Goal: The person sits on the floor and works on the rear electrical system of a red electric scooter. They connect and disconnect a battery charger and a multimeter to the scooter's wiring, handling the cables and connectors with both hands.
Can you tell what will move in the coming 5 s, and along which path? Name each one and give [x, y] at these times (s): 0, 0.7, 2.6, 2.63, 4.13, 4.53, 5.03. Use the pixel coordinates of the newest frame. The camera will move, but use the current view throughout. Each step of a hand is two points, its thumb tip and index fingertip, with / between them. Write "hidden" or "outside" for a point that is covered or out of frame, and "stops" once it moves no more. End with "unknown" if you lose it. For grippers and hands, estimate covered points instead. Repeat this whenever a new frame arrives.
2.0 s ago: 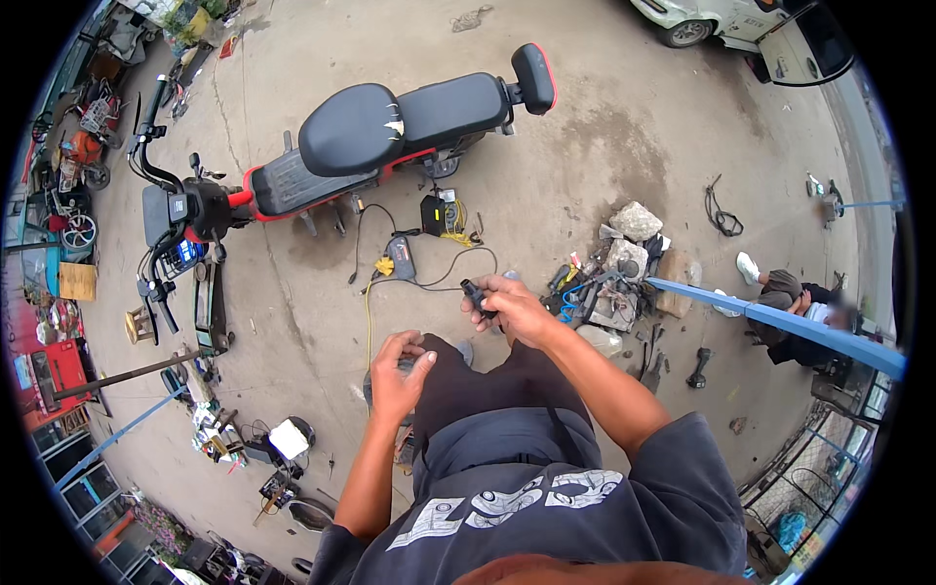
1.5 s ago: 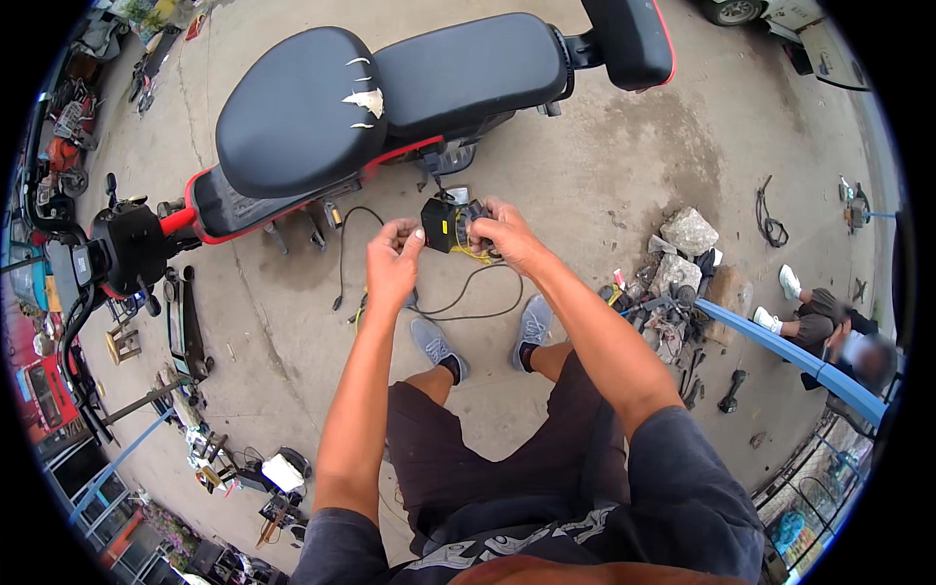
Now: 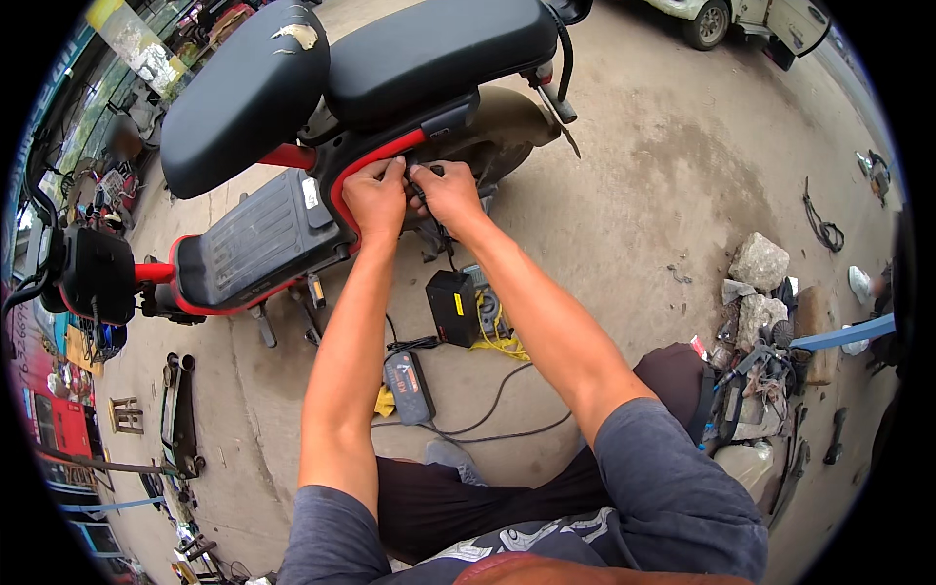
small black plug adapter: [411, 187] [410, 174] [413, 193] [413, 194] [382, 182] [372, 181] [368, 182]
left hand: [398, 158]/[400, 165] [397, 158]/[398, 164] [394, 160]/[417, 157] [394, 159]/[418, 156] [386, 155]/[402, 158] [383, 155]/[396, 159] [382, 157]/[392, 159]
right hand: [415, 166]/[411, 183] [417, 170]/[410, 187] [419, 216]/[422, 202] [419, 214]/[421, 200] [424, 178]/[409, 176] [413, 172]/[396, 172] [411, 168]/[397, 174]

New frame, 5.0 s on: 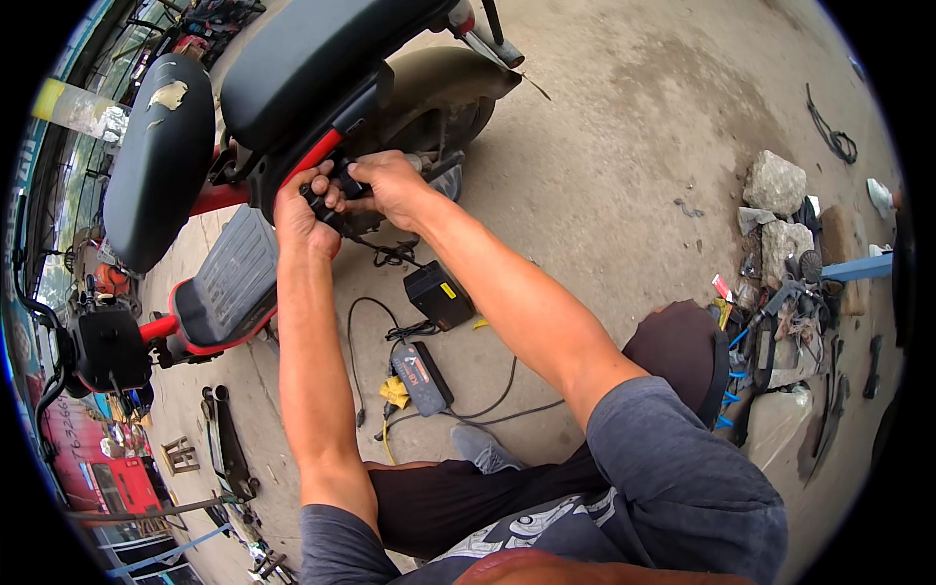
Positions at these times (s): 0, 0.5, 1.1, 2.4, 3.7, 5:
black battery charger with yellow sticker and cables: [439, 295] [435, 296] [430, 295] [427, 298] [437, 312] [431, 315]
small black plug adapter: [310, 195] [313, 195] [319, 193] [326, 191] [343, 207] [335, 211]
right hand: [350, 165]/[338, 176] [350, 157]/[341, 167] [351, 155]/[344, 167] [350, 152]/[346, 174] [360, 225]/[371, 246] [352, 229]/[362, 249]

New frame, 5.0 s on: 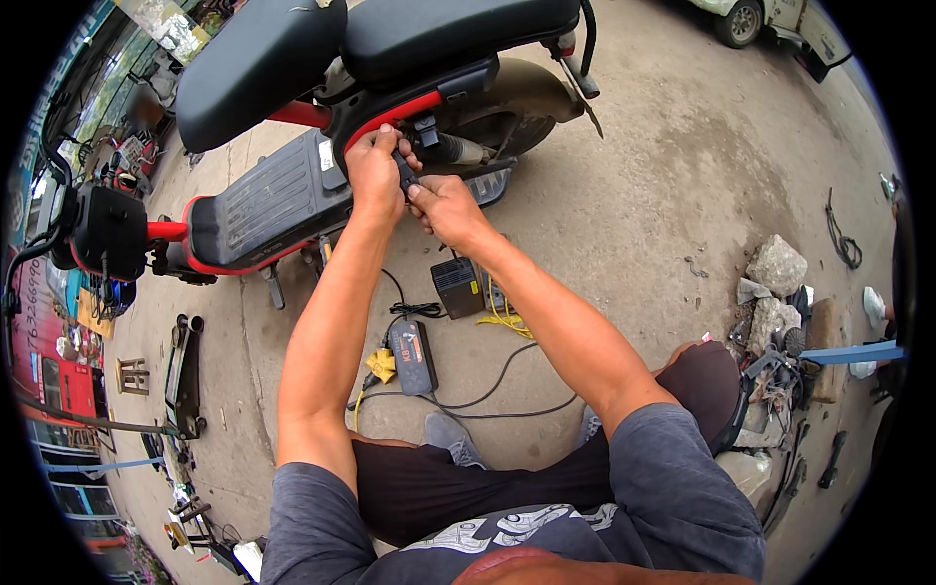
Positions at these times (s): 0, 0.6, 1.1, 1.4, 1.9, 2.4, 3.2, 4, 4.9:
black battery charger with yellow sticker and cables: [458, 288] [462, 285] [457, 283] [456, 279] [454, 269] [451, 271] [449, 268] [459, 265] [453, 289]
small black plug adapter: [401, 167] [378, 152] hidden hidden hidden hidden hidden hidden hidden
left hand: [386, 124]/[401, 134] [369, 114]/[379, 126] [390, 134]/[392, 145] [394, 136]/[396, 146] [406, 141]/[406, 151] [428, 130]/[431, 141] [430, 131]/[431, 137] [448, 287]/[437, 250] [441, 281]/[435, 275]
right hand: [410, 188]/[412, 208] [433, 174]/[427, 190] [436, 157]/[428, 175] [436, 152]/[428, 170] [434, 148]/[427, 164] [433, 146]/[429, 165] [433, 142]/[431, 164] [425, 145]/[420, 161] [430, 146]/[423, 158]

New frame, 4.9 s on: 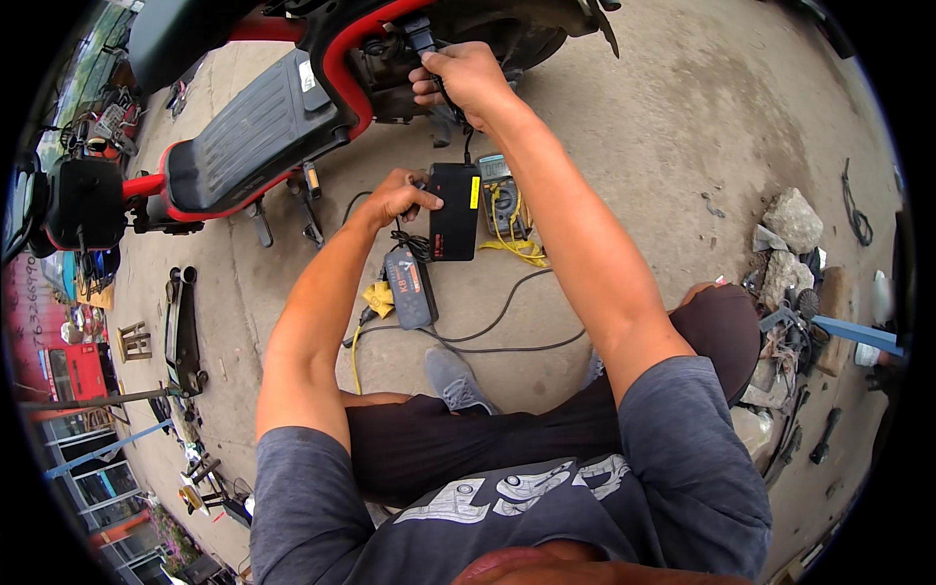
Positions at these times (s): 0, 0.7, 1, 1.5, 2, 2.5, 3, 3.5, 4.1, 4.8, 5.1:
black battery charger with yellow sticker and cables: [453, 212] [444, 211] [441, 209] [436, 201] stops
left hand: [440, 203]/[433, 197] [431, 197]/[425, 193] [426, 195]/[426, 190] [422, 185]/[420, 184] [421, 186]/[420, 183] [418, 174]/[413, 176] stops
right hand: [424, 54]/[416, 67] [430, 55]/[422, 68] [431, 55]/[423, 67] [474, 52]/[461, 71] [482, 119]/[473, 110] [464, 270]/[462, 272] [462, 277]/[445, 247] stops

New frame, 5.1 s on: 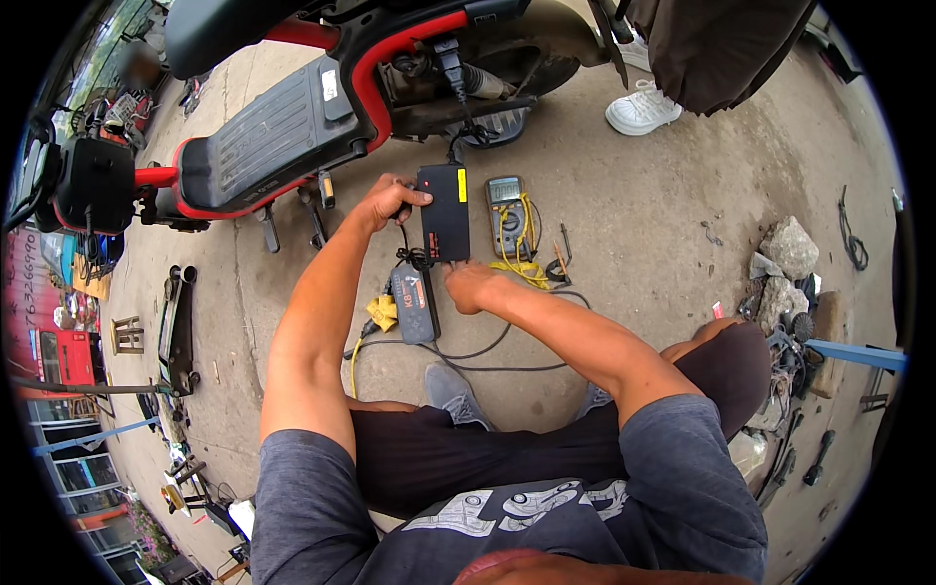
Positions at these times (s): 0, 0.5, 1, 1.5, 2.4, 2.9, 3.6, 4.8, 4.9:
black battery charger with yellow sticker and cables: [445, 214] [446, 213] [446, 212] [446, 218] [476, 209] [469, 204] [468, 204] [449, 222] [449, 219]
small black plug adapter: [399, 212] [399, 209] [400, 210] hidden hidden [422, 169] hidden [412, 208] [401, 230]
left hand: [430, 198]/[425, 197] [431, 198]/[427, 196] [431, 197]/[427, 196] [434, 208]/[428, 203] [462, 224]/[450, 203] [431, 186]/[442, 166] [448, 57]/[448, 77] [420, 227]/[414, 215] [404, 250]/[399, 237]
right hand: [465, 295]/[451, 268] [464, 294]/[450, 269] [464, 294]/[452, 269] [496, 274]/[497, 271] [447, 76]/[444, 102] [449, 75]/[444, 101] [450, 79]/[443, 103] [431, 90]/[426, 114] [428, 87]/[423, 115]

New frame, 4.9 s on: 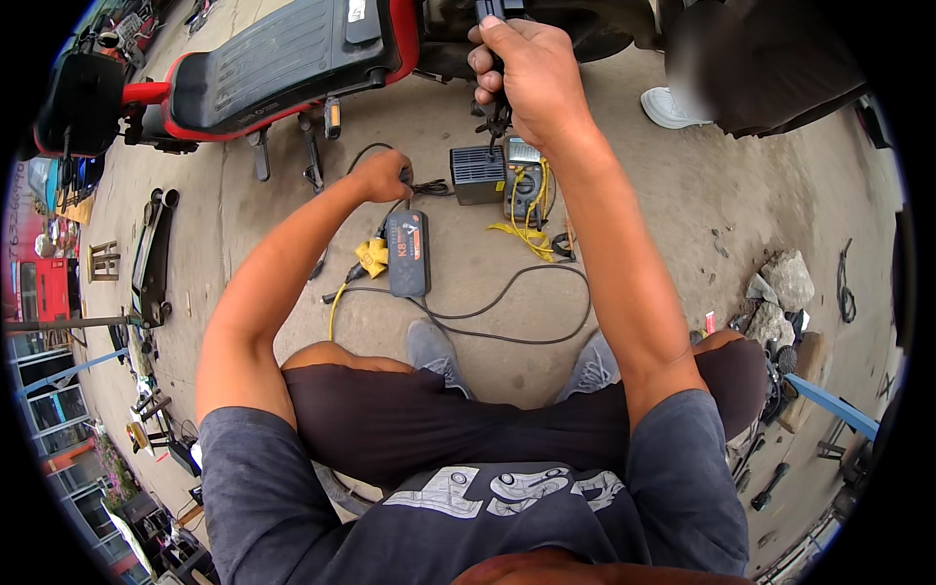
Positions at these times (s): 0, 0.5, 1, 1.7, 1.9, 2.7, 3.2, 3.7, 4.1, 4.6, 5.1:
black battery charger with yellow sticker and cables: [477, 174] [442, 189] [468, 216] [474, 241] [469, 249] [470, 232] [452, 255] [336, 225] [310, 296] [326, 346] [349, 355]
small black plug adapter: [405, 174] [360, 236] [366, 239] [374, 243] [372, 250] [359, 254] [357, 243] [356, 280] [296, 370] [301, 408] [323, 430]
left hand: [405, 196]/[401, 182] [377, 246]/[364, 234] [389, 232]/[385, 224] [384, 243]/[379, 238] [383, 254]/[376, 243] [372, 266]/[363, 252] [377, 249]/[367, 237] [369, 268]/[374, 271] [278, 345]/[287, 348] [282, 383]/[297, 387] [317, 405]/[321, 403]
right hand: [483, 24]/[469, 53] [410, 93]/[426, 121] [388, 181]/[410, 196] [387, 235]/[396, 234] [388, 238]/[396, 236] [413, 199]/[421, 198] [442, 204]/[447, 200] [336, 235]/[339, 228] [281, 339]/[281, 334] [316, 398]/[311, 394] [358, 419]/[346, 417]

